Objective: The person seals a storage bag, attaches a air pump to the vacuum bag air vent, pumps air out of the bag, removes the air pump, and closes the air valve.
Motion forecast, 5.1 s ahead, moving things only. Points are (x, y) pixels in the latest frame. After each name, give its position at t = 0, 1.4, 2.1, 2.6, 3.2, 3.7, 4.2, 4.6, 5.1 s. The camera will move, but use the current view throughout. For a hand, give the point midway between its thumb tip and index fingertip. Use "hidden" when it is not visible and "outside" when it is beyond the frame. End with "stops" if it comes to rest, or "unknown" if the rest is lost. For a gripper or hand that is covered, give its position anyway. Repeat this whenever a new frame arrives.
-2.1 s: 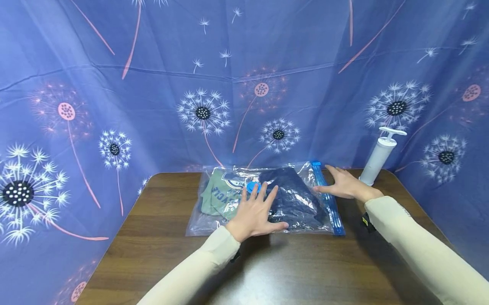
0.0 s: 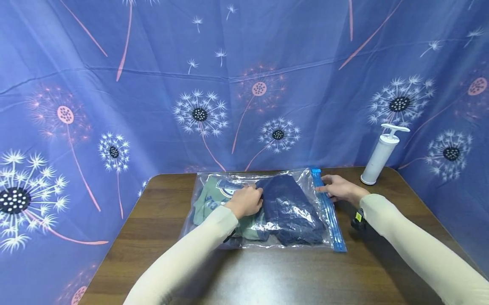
clear vacuum storage bag with clothes: (260, 209) (252, 232) (249, 232) stops
left hand: (266, 199) (297, 190) (308, 183) (308, 190) stops
right hand: (324, 184) (317, 208) (317, 209) (317, 203) (315, 186) stops

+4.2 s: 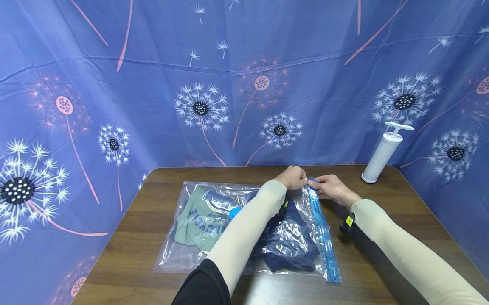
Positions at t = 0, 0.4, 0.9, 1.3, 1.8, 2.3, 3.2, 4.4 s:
left hand: (312, 185) (312, 185) (311, 185) (311, 185) (310, 184) (309, 184) (308, 184) (303, 178)
right hand: (314, 184) (314, 185) (313, 182) (313, 185) (315, 185) (316, 188) (316, 199) (316, 210)

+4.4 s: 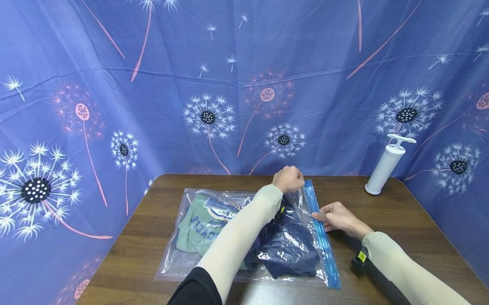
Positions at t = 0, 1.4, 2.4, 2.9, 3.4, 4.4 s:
right hand: (319, 219) (319, 218) (320, 224) (320, 229) (322, 229) (324, 231)

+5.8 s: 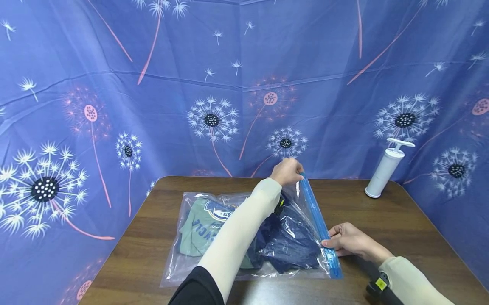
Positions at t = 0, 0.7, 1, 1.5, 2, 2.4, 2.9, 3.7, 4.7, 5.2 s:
clear vacuum storage bag with clothes: (248, 232) (249, 232) (249, 232) (249, 232) (248, 232) (247, 231) (248, 231) (250, 230) (254, 227) (269, 226)
left hand: (310, 176) (310, 175) (309, 175) (310, 175) (309, 175) (307, 173) (303, 175) (237, 207) (214, 243) unknown
right hand: (330, 243) (333, 249) (333, 252) (333, 258) (335, 261) (338, 265) (336, 264) (337, 249) (308, 241) (315, 246)

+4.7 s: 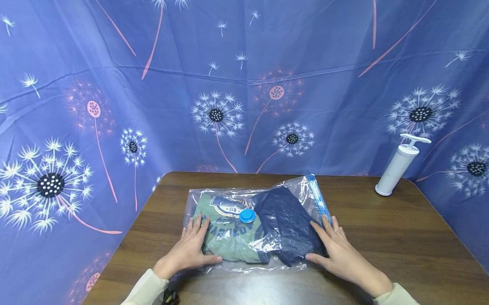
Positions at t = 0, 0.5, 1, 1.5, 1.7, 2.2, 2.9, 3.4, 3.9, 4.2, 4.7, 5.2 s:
clear vacuum storage bag with clothes: (258, 225) (273, 224) (293, 225) stops
round blue valve cap: (248, 216) (248, 216) (248, 216) (248, 216) (248, 216) (248, 216) (248, 216) (248, 216) (283, 216) stops
right hand: (314, 240) (321, 245) (341, 249) (341, 249) (342, 249) (360, 226) (324, 204) (286, 211) (278, 214) (277, 219) stops

